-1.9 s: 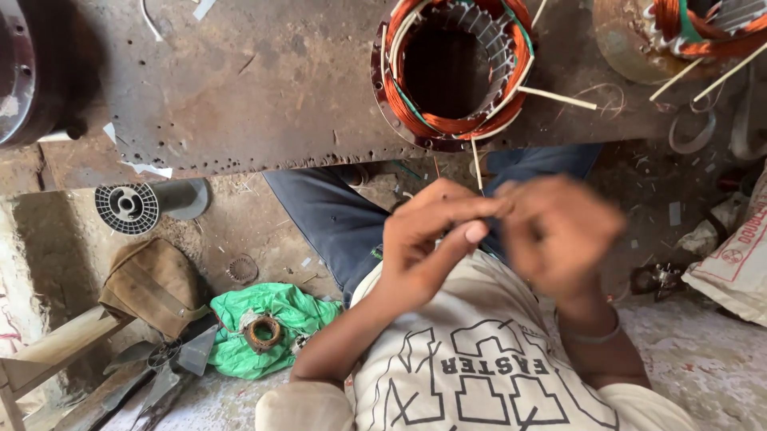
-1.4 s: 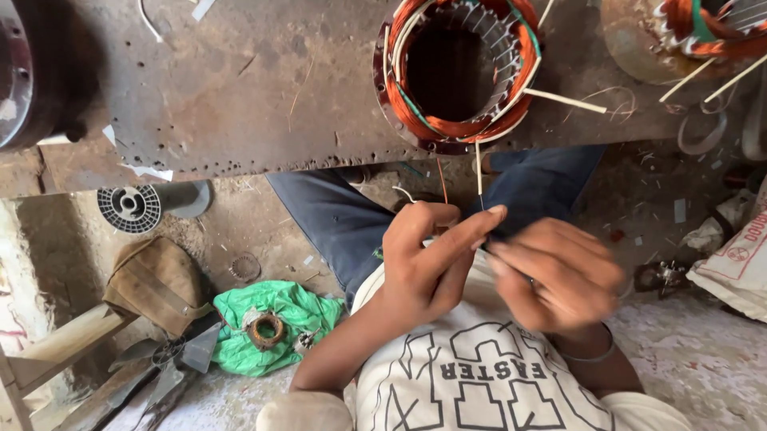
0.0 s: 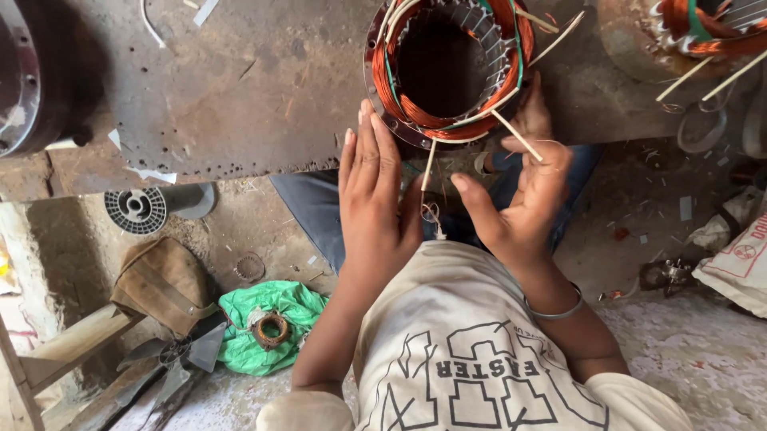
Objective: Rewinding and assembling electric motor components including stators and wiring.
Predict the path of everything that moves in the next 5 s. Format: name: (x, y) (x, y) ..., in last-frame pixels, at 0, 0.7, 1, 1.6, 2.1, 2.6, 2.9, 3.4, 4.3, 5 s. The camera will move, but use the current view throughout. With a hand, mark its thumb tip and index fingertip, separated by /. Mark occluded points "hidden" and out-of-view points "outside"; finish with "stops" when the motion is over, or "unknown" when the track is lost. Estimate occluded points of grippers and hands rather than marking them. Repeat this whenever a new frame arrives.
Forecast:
copper-wound stator in dark maroon housing: (449, 66) (465, 37) (439, 57) (440, 60) (414, 65) (420, 70) (417, 72) (425, 64) stops
left hand: (415, 178)/(377, 112) (419, 139)/(378, 73) (443, 151)/(348, 67) (462, 201)/(394, 142) (429, 171)/(321, 84) (446, 206)/(379, 153) (450, 205)/(371, 140) (440, 169)/(331, 75) (437, 162)/(432, 128) (446, 149)/(427, 125)
right hand: (466, 180)/(521, 141) (508, 133)/(521, 112) (470, 203)/(476, 176) (582, 64)/outside (552, 136)/(554, 79) (574, 44)/outside (550, 135)/(557, 24) (577, 120)/(570, 56) (526, 88)/(533, 66) (482, 110)/(495, 99)

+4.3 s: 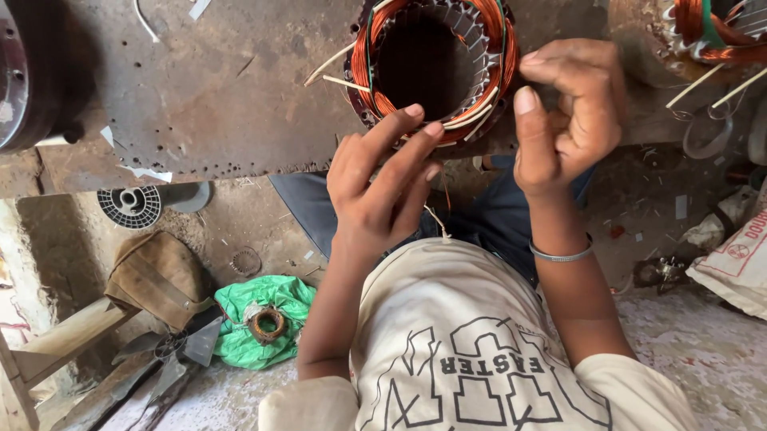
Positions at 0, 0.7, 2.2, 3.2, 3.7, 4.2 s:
copper-wound stator in dark maroon housing: (431, 66) (428, 69) (428, 69) (428, 69) (431, 61) (405, 66)
left hand: (438, 161)/(434, 128) (447, 149)/(429, 124) (442, 130)/(422, 120) (445, 125)/(423, 118) (431, 193)/(389, 147) (446, 203)/(342, 131)
right hand: (529, 89)/(537, 67) (484, 110)/(497, 100) (486, 112)/(498, 102) (536, 76)/(560, 15) (523, 97)/outside (494, 144)/(520, 23)

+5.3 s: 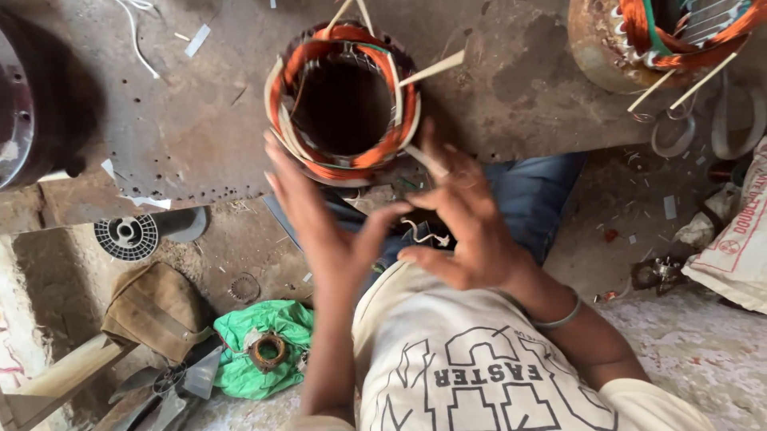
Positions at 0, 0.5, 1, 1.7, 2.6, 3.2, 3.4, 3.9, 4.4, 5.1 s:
copper-wound stator in dark maroon housing: (344, 103) (335, 109) (288, 72) stops
copper-wound stator in rusty brown housing: (665, 24) (665, 24) (657, 45) (495, 116) (491, 111) (490, 102) (494, 102) (496, 104) (469, 91) (468, 100)
left hand: (406, 203)/(274, 147) (391, 173)/(239, 158) (241, 186)/(184, 184) (404, 248)/(405, 253) (435, 190)/(419, 161) (328, 265)/(324, 261) (239, 344)/(238, 327) (471, 232)/(441, 178) (454, 199)/(383, 123) (472, 229)/(407, 160)
right hand: (406, 251)/(421, 208) (683, 161)/(736, 106) (591, 99)/(647, 61) (448, 198)/(478, 157) (594, 143)/(579, 69) (593, 137)/(577, 71) (591, 141)/(583, 68) (592, 141)/(584, 68) (593, 128)/(574, 109) (592, 133)/(562, 82)

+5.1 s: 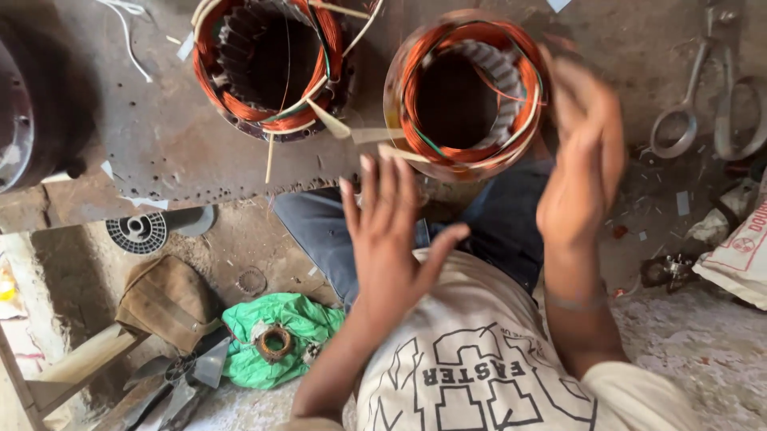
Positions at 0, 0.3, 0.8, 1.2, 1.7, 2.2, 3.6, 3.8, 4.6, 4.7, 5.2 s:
copper-wound stator in dark maroon housing: (272, 62) (272, 62) (272, 62) (272, 62) (272, 62) (272, 62) (272, 62) (272, 62) (272, 62) (272, 62) (283, 78)
copper-wound stator in rusty brown housing: (465, 93) (453, 91) (469, 98) (452, 105) (446, 107) (449, 109) (436, 123) (436, 123) (485, 112) (504, 109) (532, 99)
left hand: (470, 227)/(402, 156) (434, 186)/(362, 118) (494, 246)/(409, 169) (421, 201)/(372, 153) (212, 337)/(219, 334) (437, 225)/(400, 200) (453, 298)/(428, 297) outside/(241, 390) (453, 230)/(425, 168) (476, 242)/(463, 184) (401, 147)/(377, 94)
right hand: (593, 129)/(564, 73) (570, 169)/(583, 122) (598, 98)/(561, 29) (550, 114)/(559, 79) (561, 101)/(562, 90) (552, 109)/(549, 112) unknown

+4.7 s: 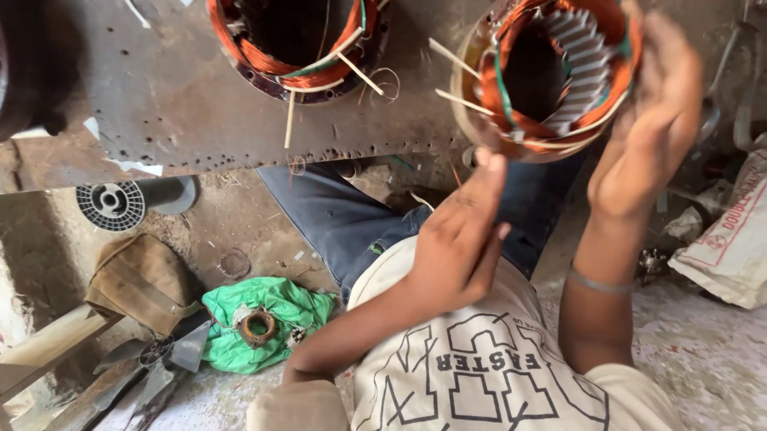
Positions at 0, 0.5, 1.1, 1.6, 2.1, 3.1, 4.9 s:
copper-wound stator in dark maroon housing: (297, 24) (309, 27) (237, 7) stops
copper-wound stator in rusty brown housing: (546, 74) (568, 71) (567, 70) (560, 70) (551, 80) (550, 74) (438, 25)
left hand: (491, 221)/(488, 156) (423, 116)/(401, 57) (373, 123)/(348, 82) (422, 137)/(402, 131) (478, 176)/(474, 162) (491, 150)/(511, 126) (382, 179)/(358, 153)
right hand: (651, 119)/(659, 16) (691, 101)/(658, 25) (678, 116)/(667, 19) (662, 123)/(669, 17) (521, 189)/(634, 59) (543, 157)/(549, 141) unknown

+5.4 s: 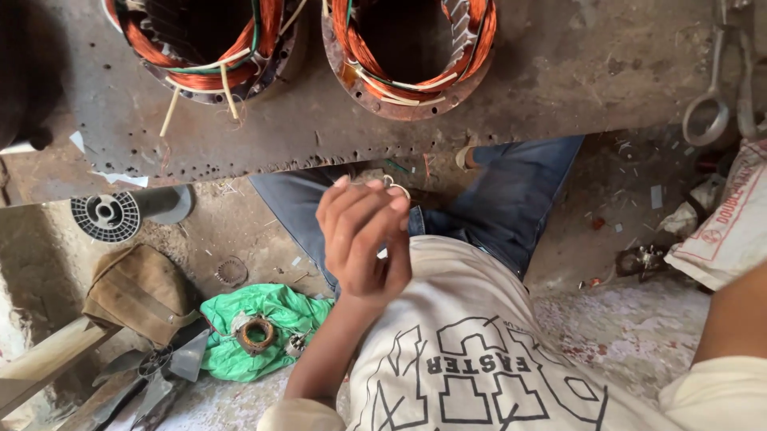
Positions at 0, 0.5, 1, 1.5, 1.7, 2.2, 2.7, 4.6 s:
bundle of pale yellow insulation sleeving: hidden hidden (580, 199) (627, 165) (590, 154) (554, 164) (542, 157) (548, 164)
left hand: (398, 212)/(398, 201) (492, 247)/(504, 246) (546, 227)/(556, 199) (624, 244)/(582, 167) (574, 175)/(560, 137) (535, 161)/(527, 125) (548, 170)/(517, 111) (515, 132)/(493, 93)

